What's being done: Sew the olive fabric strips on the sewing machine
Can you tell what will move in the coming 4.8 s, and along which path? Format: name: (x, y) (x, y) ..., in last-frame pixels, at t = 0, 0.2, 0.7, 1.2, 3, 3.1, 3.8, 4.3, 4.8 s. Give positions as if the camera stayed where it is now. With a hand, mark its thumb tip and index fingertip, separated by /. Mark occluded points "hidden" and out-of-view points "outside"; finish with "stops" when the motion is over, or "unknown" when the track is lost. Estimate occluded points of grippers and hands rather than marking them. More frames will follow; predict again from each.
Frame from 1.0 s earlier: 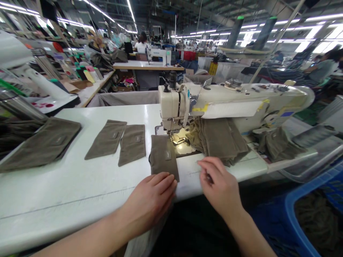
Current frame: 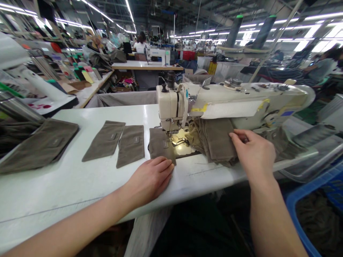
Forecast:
olive fabric pocket flap: (161, 147) (161, 144) (159, 138) (158, 131) (136, 132) stops
olive fabric pocket flap: (220, 139) (221, 139) (219, 139) (225, 140) (284, 115) (241, 144) (165, 151) (157, 163) (163, 182)
olive fabric pocket flap: hidden hidden hidden hidden (233, 143) (225, 155) (185, 158) (178, 164) (195, 155)
left hand: (173, 174)/(176, 169) (171, 170)/(176, 165) (170, 161)/(173, 156) (170, 152)/(171, 150) (163, 162)/(168, 141) (180, 178)/(179, 134) (172, 136)/(172, 134) (165, 140)/(161, 142) (172, 148)/(172, 152)
right hand: (234, 133)/(234, 134) (232, 135)/(234, 138) (231, 132)/(234, 137) (237, 131)/(239, 136) (300, 131)/(284, 127) (264, 149)/(256, 144) (193, 162)/(196, 144) (184, 164)/(178, 154) (183, 169)/(176, 161)

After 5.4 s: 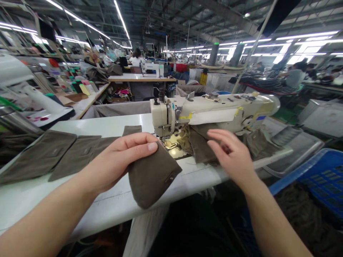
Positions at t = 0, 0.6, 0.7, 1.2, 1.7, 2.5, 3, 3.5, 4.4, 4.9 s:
olive fabric pocket flap: (153, 175) (160, 174) (162, 174) (162, 171) (160, 175) (160, 171) (159, 170) (159, 163) (157, 156) (156, 151)
olive fabric pocket flap: (206, 143) (216, 138) (216, 138) (216, 138) (216, 138) (216, 138) (216, 138) (216, 138) (213, 135) (226, 145)
left hand: (162, 146)/(160, 150) (162, 146)/(157, 150) (164, 145)/(159, 150) (162, 143)/(160, 145) (161, 147)/(158, 151) (160, 145)/(158, 148) (161, 144)/(157, 147) (163, 193)/(172, 189) (166, 184)/(171, 178) (165, 176)/(169, 171)
right hand: (212, 141)/(208, 135) (180, 184)/(178, 180) (180, 181)/(180, 180) (181, 183)/(182, 179) (180, 191)/(174, 190) (179, 189)/(174, 190) (179, 188)/(174, 189) (182, 193)/(173, 190) (216, 145)/(217, 142) (251, 141)/(248, 134)

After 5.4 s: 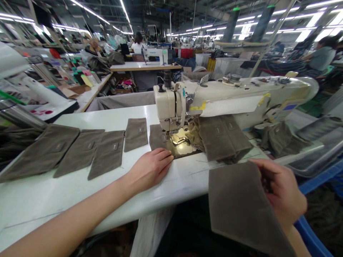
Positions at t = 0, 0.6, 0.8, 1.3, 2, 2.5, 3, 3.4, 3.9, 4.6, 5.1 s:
olive fabric pocket flap: (136, 134) (136, 134) (136, 134) (136, 134) (136, 134) (136, 134) (136, 134) (136, 134) (136, 134) (115, 145) hidden
olive fabric pocket flap: (160, 141) (157, 132) (156, 129) (156, 127) (137, 131) (144, 129) (144, 129) (144, 129) (140, 132) (133, 136) (128, 139)
olive fabric pocket flap: (244, 207) (219, 191) (217, 189) (217, 191) (204, 211) (181, 197) (177, 177) (186, 170) (171, 166) stops
left hand: (170, 164)/(175, 160) (168, 152)/(173, 150) (168, 149)/(171, 147) (168, 145)/(171, 145) (154, 156)/(153, 147) (186, 181)/(183, 191) (165, 154)/(160, 156) (162, 144)/(162, 146) (147, 148)/(148, 147) (124, 165)/(128, 164) (115, 162)/(120, 162)
right hand: (241, 174)/(242, 164) (240, 166)/(239, 162) (242, 166)/(240, 162) (241, 168)/(238, 164) (217, 172)/(213, 168) (203, 180)/(207, 164) (211, 179)/(212, 184) (207, 179)/(209, 176) (132, 133)/(130, 132) (130, 121)/(134, 114) (125, 123)/(129, 118)

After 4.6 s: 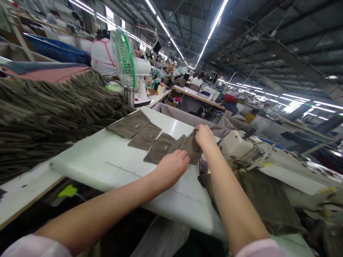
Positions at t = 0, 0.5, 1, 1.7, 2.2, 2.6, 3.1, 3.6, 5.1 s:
olive fabric pocket flap: (192, 148) (186, 147) (165, 151) (148, 134) (132, 124) (134, 119) stops
olive fabric pocket flap: (206, 184) (206, 184) (206, 184) (206, 184) (206, 184) (206, 184) (221, 201) (214, 198) (200, 190)
left hand: (183, 165)/(184, 166) (177, 159)/(177, 161) (151, 169)/(154, 170) (131, 147)/(132, 148) (130, 139)/(132, 130) unknown
right hand: (192, 136)/(196, 132) (187, 134)/(189, 131) (164, 137)/(166, 133) (150, 122)/(153, 120) (140, 130)/(141, 128) (239, 189)/(235, 187) (242, 215)/(243, 220) (243, 226)/(240, 221) (228, 227)/(219, 220)

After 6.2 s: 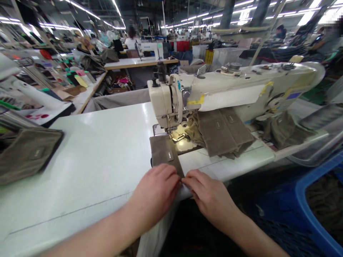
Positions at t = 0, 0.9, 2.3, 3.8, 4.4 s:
olive fabric pocket flap: (165, 156) (164, 151) (159, 136) (154, 125) (131, 133)
olive fabric pocket flap: (217, 132) (216, 132) (248, 167) (216, 160) (183, 196)
left hand: (174, 178)/(179, 177) (177, 183)/(180, 172) (170, 158)/(173, 152) (166, 143)/(169, 139) (153, 147)/(162, 149)
right hand: (195, 188)/(181, 183) (227, 142)/(233, 138) (264, 150)/(264, 153) (232, 160)/(236, 165) (201, 191)/(209, 195)

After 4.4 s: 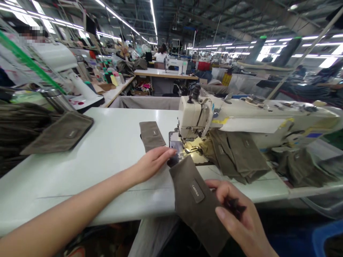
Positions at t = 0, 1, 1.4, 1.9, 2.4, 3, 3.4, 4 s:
olive fabric pocket flap: (197, 203) (177, 178) (177, 176) (177, 174) (177, 174) (177, 162) (177, 163) (177, 156)
left hand: (173, 151)/(177, 155) (180, 147)/(177, 150) (179, 146)/(177, 148) (179, 144)/(177, 147) (180, 144)/(177, 147) (183, 185)/(185, 185) (177, 199)/(187, 192) (182, 188)/(188, 182)
right hand: (215, 203)/(221, 210) (202, 202)/(191, 193) (200, 200)/(192, 196) (200, 198)/(190, 196) (199, 198)/(189, 196) (200, 202)/(189, 193) (199, 202)/(190, 193) (200, 190)/(192, 185)

